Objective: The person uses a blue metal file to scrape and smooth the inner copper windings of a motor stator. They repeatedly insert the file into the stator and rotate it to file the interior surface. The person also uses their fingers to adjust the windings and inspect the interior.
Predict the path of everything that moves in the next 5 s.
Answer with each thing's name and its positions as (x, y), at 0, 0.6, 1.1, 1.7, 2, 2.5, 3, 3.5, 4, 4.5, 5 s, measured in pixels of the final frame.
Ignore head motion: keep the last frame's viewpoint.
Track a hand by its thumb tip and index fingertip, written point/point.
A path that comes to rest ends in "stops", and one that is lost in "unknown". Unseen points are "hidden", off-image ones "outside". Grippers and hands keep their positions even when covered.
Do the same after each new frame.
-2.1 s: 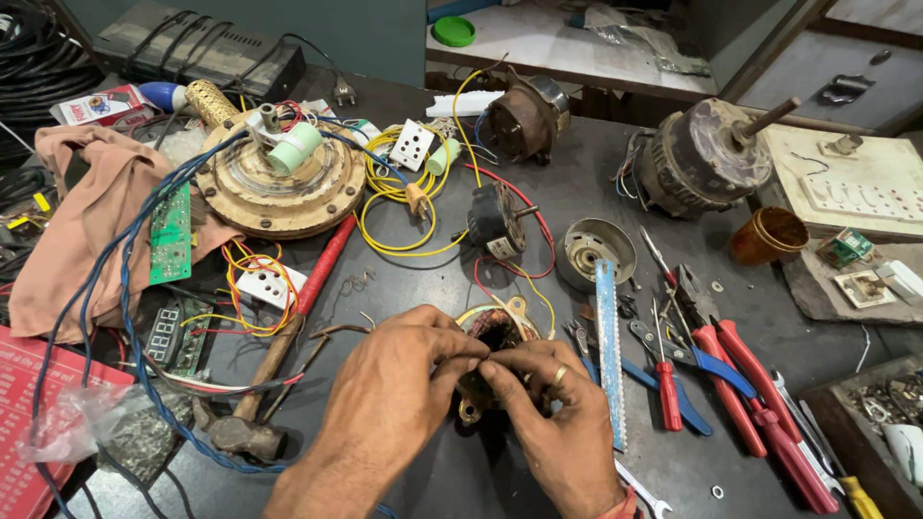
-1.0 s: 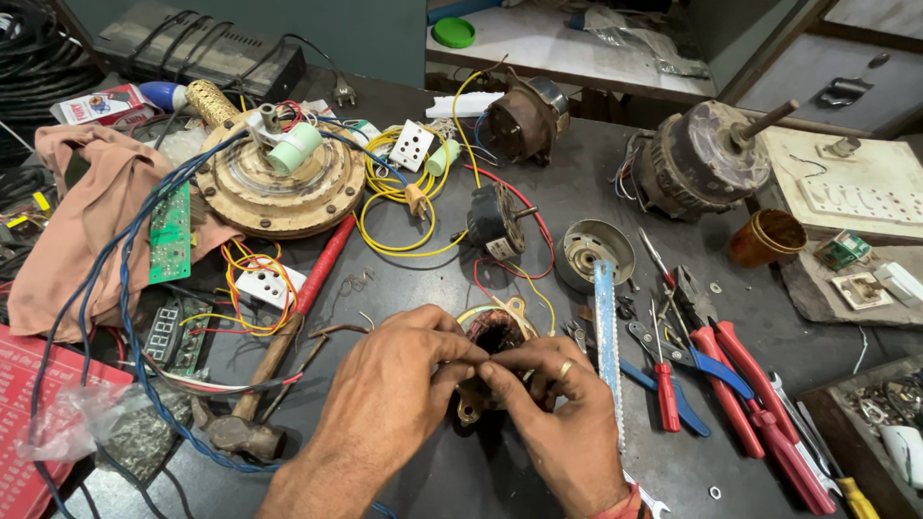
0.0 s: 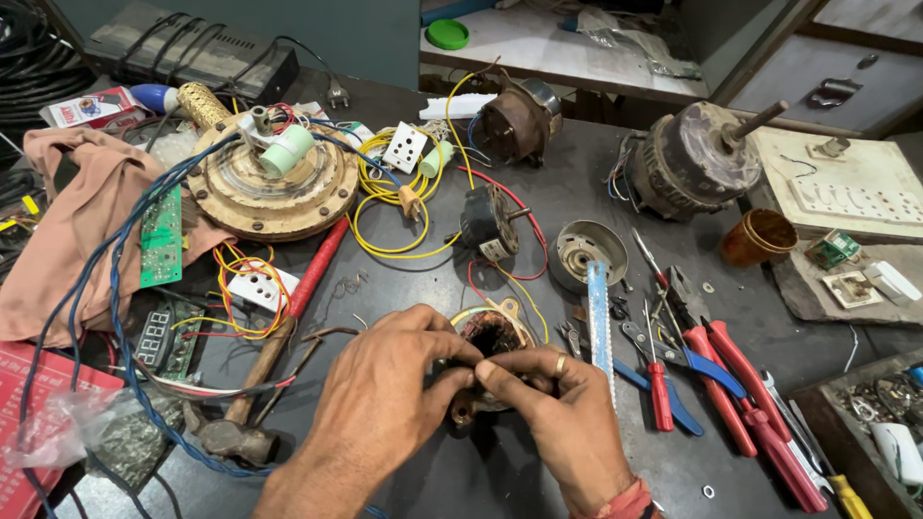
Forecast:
left hand: (465, 380)/(472, 351) (476, 372)/(471, 353) stops
right hand: (485, 374)/(485, 369) (490, 372)/(487, 368) (521, 380)/(518, 358) (503, 384)/(481, 355) (491, 374)/(489, 352) (513, 365)/(509, 351) (489, 375)/(490, 359) (511, 357)/(503, 357) (492, 372)/(492, 359) (497, 362)/(495, 357) (494, 371)/(492, 358)

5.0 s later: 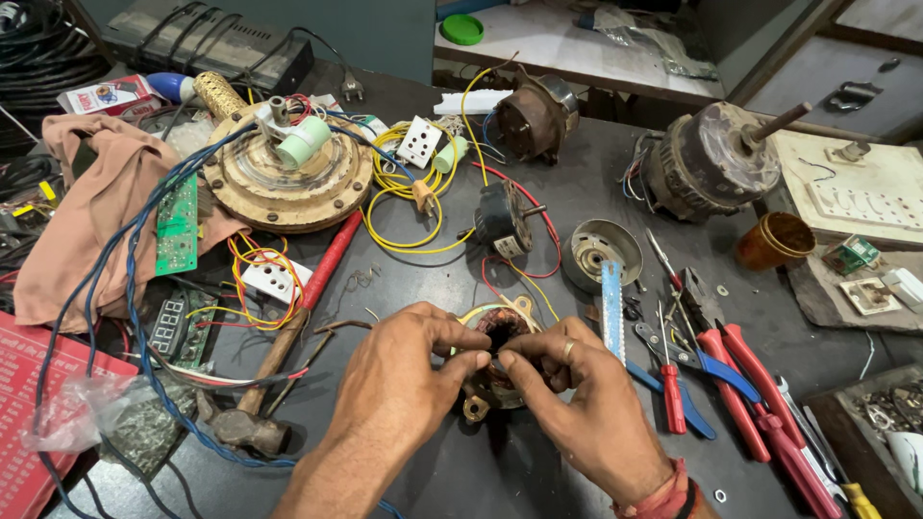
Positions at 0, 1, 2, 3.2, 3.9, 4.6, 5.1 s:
blue hacksaw blade (file): (616, 352) (613, 356) (650, 297) (617, 310) stops
left hand: (487, 362)/(477, 343) (486, 333)/(481, 320) (437, 291)/(419, 354) (465, 287)/(449, 369) (459, 281)/(459, 352) (458, 283)/(467, 351) (457, 283)/(471, 345)
right hand: (507, 367)/(506, 354) (572, 348)/(625, 334) (599, 310)/(598, 296) (538, 330)/(540, 308) (544, 326)/(544, 305) (541, 329)/(548, 302) (538, 331)/(540, 308)

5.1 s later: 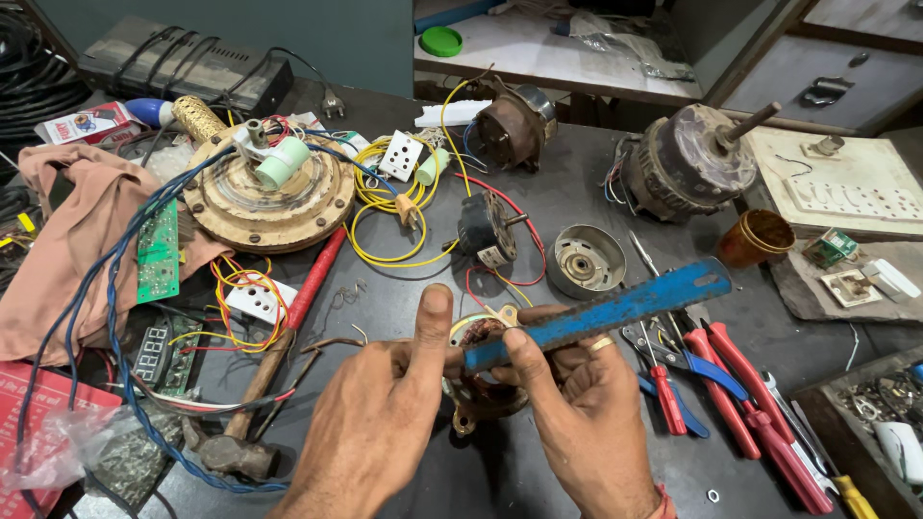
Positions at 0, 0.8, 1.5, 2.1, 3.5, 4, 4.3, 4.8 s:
blue hacksaw blade (file): (597, 317) (634, 304) (597, 314) (598, 314) (630, 292) (594, 303) (592, 312) (602, 344)
left hand: (433, 298)/(454, 358) (418, 294)/(437, 359) (429, 297)/(450, 362) (428, 295)/(449, 362) (415, 290)/(444, 369) (435, 313)/(453, 370) (412, 300)/(448, 368) (386, 278)/(447, 362)
right hand: (518, 342)/(520, 318) (541, 331)/(565, 295) (512, 345)/(520, 317) (512, 347)/(516, 319) (537, 337)/(544, 312) (494, 362)/(510, 320) (489, 370)/(494, 334) (490, 377)/(498, 351)

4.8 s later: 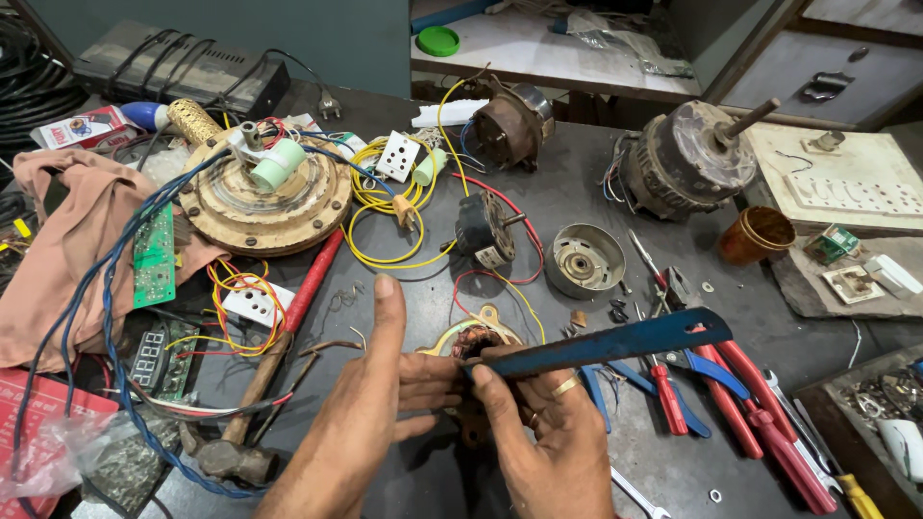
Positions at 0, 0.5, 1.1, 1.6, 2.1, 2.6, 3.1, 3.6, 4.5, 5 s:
blue hacksaw blade (file): (597, 346) (613, 332) (601, 329) (600, 335) (601, 339) (609, 338) (608, 324) (640, 309) (636, 301) (607, 312)
left hand: (377, 283)/(442, 365) (411, 304)/(453, 365) (460, 383)/(473, 372) (461, 383)/(476, 374) (459, 386)/(481, 372) (456, 389)/(478, 369) (455, 388)/(475, 373) (450, 377)/(468, 372) (442, 364)/(463, 367) (440, 357)/(467, 372)
right hand: (485, 381)/(493, 354) (497, 369)/(507, 345) (491, 371)/(497, 343) (490, 373)/(494, 345) (490, 373)/(496, 348) (490, 374)/(499, 345) (494, 364)/(501, 339) (515, 351)/(525, 327) (517, 347)/(523, 328) (498, 354)/(502, 340)

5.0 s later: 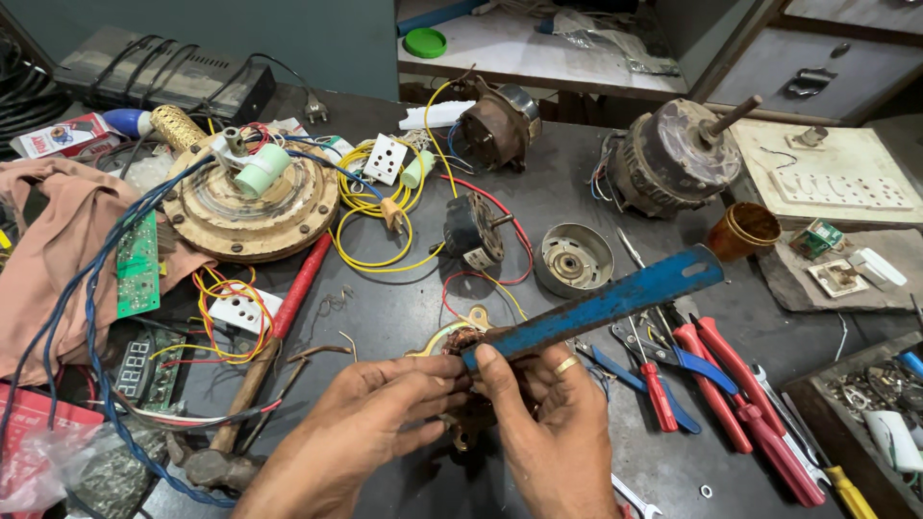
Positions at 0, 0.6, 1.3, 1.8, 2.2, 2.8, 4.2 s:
blue hacksaw blade (file): (593, 313) (591, 323) (593, 315) (597, 330) (599, 341) (652, 319) (619, 334)
left hand: (428, 362)/(456, 376) (426, 367)/(448, 372) (434, 365)/(456, 378) (413, 351)/(449, 371) (400, 350)/(440, 373) (394, 351)/(443, 369) (395, 348)/(436, 374)
right hand: (486, 358)/(490, 343) (478, 366)/(482, 345) (484, 362)/(486, 350) (481, 372)/(489, 353) (479, 374)/(487, 352) (519, 349)/(532, 325) (496, 366)/(503, 345)

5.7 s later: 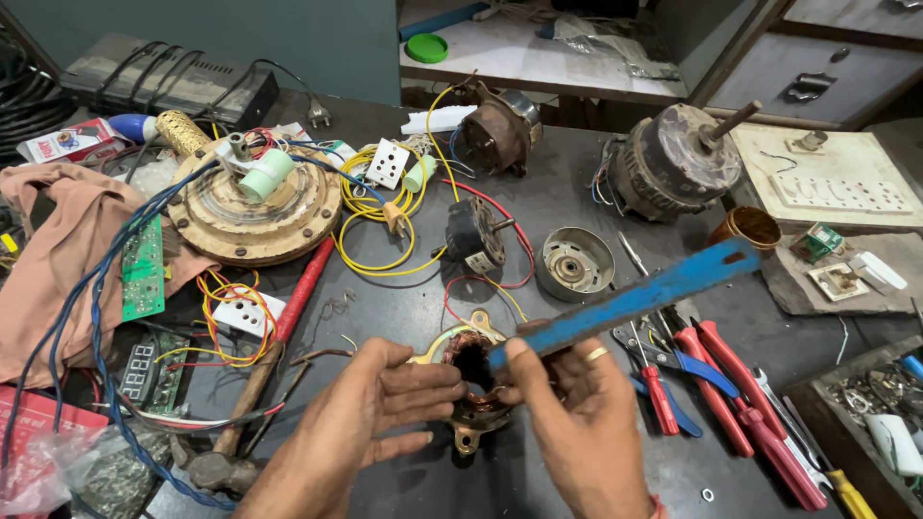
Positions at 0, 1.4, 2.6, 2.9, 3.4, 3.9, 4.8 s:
blue hacksaw blade (file): (625, 306) (600, 361) stops
left hand: (396, 345)/(448, 376) (448, 391)/(464, 353) (457, 396)/(460, 371) (457, 401)/(459, 375) (449, 398)/(455, 369) (455, 403)/(463, 371) (450, 397)/(453, 373)
right hand: (517, 352)/(520, 340) (548, 382)/(568, 373) (478, 412)/(479, 402) (481, 414)/(480, 397) (482, 415)/(477, 395) (482, 425)/(476, 398) (478, 426)/(474, 400)

